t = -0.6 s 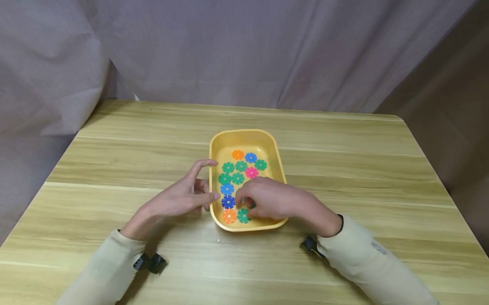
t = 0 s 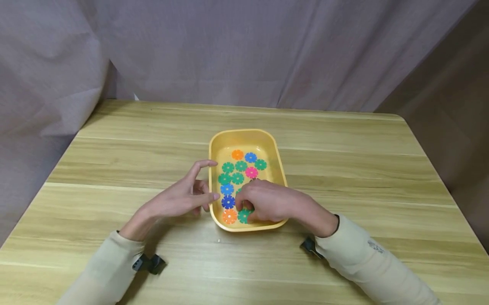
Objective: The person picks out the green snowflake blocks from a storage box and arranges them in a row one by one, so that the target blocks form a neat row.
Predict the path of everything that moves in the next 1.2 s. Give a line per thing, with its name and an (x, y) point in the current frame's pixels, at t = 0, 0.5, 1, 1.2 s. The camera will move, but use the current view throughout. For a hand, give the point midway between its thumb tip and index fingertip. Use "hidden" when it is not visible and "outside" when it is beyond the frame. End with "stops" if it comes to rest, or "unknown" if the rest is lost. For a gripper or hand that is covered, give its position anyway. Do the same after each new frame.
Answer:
green snowflake block: (244, 216) (245, 215) (244, 210) (244, 202)
right hand: (255, 215) (256, 216) (253, 210) (252, 204)

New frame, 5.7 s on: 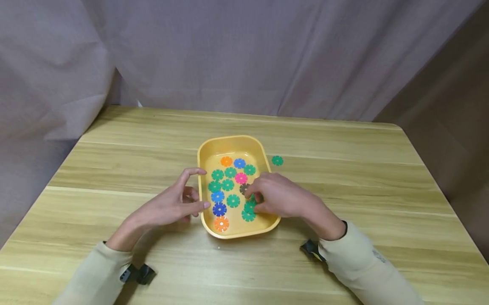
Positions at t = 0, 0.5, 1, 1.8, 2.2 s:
green snowflake block: hidden (250, 205) (251, 203) (256, 181) (267, 166)

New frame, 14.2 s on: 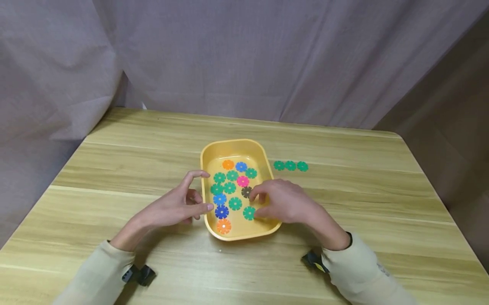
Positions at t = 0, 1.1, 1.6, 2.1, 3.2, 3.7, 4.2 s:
green snowflake block: (249, 213) (253, 209) (255, 209) (256, 209) (257, 205) (259, 195) (261, 180)

